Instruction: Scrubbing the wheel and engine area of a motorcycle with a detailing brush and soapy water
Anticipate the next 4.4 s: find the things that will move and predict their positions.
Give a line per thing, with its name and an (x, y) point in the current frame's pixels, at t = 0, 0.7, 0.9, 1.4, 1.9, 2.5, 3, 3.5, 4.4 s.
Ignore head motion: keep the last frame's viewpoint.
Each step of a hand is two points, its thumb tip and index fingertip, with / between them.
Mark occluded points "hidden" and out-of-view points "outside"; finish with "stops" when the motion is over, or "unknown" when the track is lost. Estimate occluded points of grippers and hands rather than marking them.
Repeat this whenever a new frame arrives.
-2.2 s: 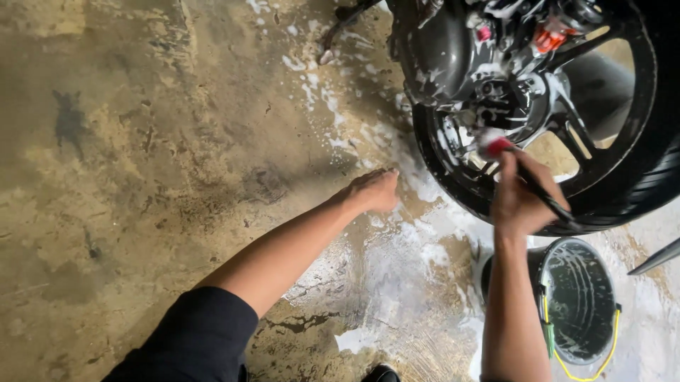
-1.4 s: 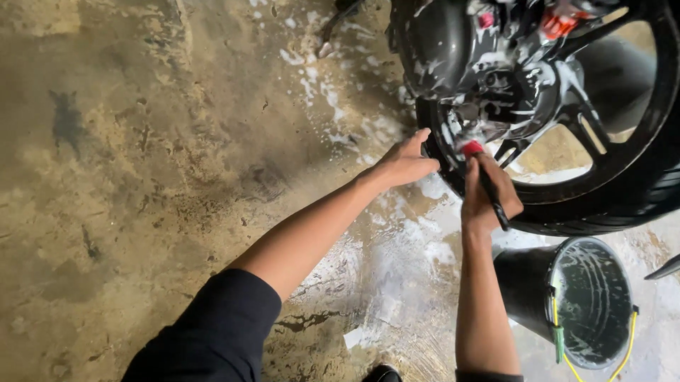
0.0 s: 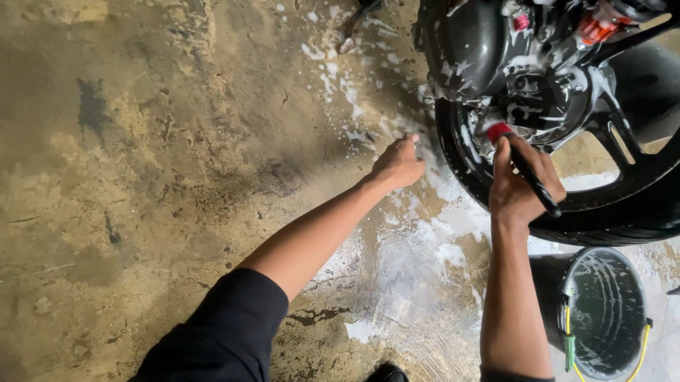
detailing brush with black handle and red collar: (521, 164) (522, 160) (463, 144) (525, 178) (518, 162) (496, 154) (632, 173) (498, 186) (613, 125)
left hand: (417, 171)/(416, 137) (451, 167)/(458, 130) (447, 156)/(443, 126) (422, 177)/(430, 127) (433, 180)/(436, 150) (438, 217)/(450, 184) (426, 211)/(439, 168) (435, 218)/(443, 188) (449, 218)/(458, 207)
right hand: (503, 136)/(510, 137) (505, 134)/(511, 132) (448, 129)/(453, 127) (509, 151)/(518, 152) (501, 137)/(509, 137) (480, 140)/(487, 137) (631, 138)/(635, 145) (483, 176)/(489, 174) (599, 105)/(606, 99)

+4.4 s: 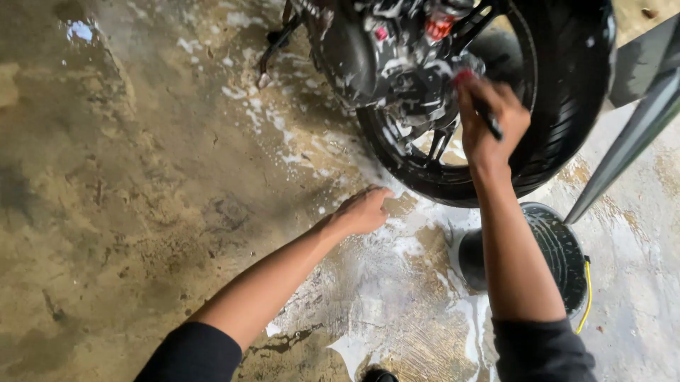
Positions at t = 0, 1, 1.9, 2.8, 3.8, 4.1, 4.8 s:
detailing brush with black handle and red collar: (478, 102) (487, 67) (497, 72) (484, 84) outside outside (588, 244)
left hand: (387, 212)/(395, 200) (493, 99)/(490, 55) (434, 92)/(419, 62) (474, 121)/(448, 60) (450, 84)/(452, 36) (431, 76)/(433, 32) (488, 224)/(476, 224)
right hand: (464, 89)/(465, 83) (479, 56)/(482, 36) (489, 58)/(487, 41) (472, 78)/(469, 62) outside outside (571, 236)/(557, 230)

